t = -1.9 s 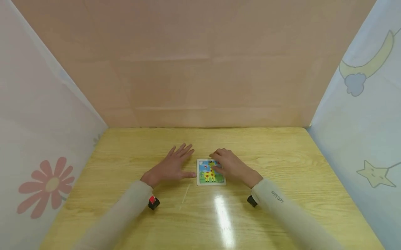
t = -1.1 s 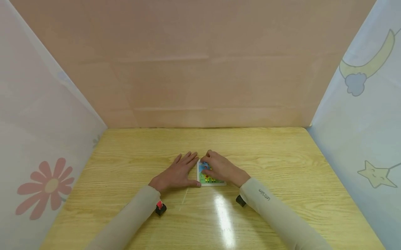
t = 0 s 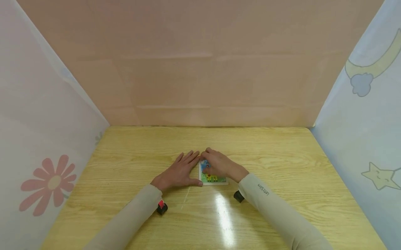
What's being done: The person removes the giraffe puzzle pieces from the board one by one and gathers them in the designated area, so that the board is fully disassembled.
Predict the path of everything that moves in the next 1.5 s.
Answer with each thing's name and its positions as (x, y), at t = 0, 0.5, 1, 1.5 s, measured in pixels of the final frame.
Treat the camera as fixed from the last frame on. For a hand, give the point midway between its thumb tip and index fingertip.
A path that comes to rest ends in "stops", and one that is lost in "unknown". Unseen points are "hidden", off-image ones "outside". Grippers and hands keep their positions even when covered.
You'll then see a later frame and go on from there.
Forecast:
blue puzzle piece with white cloud: (205, 164) (205, 165) (212, 160) (231, 153)
right hand: (203, 167) (205, 165) (216, 159) (235, 153)

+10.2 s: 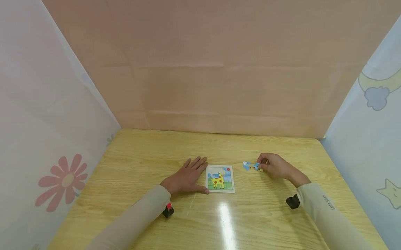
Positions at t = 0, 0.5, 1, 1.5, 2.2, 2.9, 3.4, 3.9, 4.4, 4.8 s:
right hand: (262, 167) (260, 166) (261, 166) (258, 164) (233, 172) (226, 176) (225, 177) (226, 172) (228, 170) (232, 167)

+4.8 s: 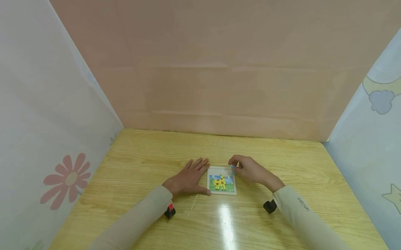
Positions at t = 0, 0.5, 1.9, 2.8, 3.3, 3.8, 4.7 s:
blue puzzle piece with red mark: (234, 169) (247, 167) (272, 169) stops
right hand: (235, 168) (249, 167) (274, 169) (272, 168) (253, 166) (225, 176) (217, 181)

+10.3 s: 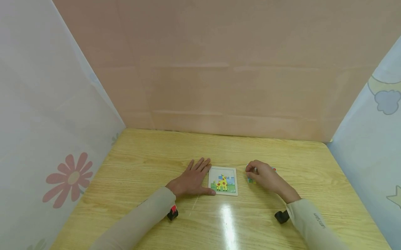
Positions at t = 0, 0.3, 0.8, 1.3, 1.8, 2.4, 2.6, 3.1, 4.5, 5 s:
giraffe body puzzle piece: (224, 181) (224, 181) (223, 179) (222, 178) (222, 178) (222, 180) (223, 179) (236, 176) (263, 181) (263, 181)
right hand: (250, 176) (239, 176) (225, 181) (224, 181) (224, 181) (225, 178) (227, 177) (241, 173) (267, 178) (267, 177)

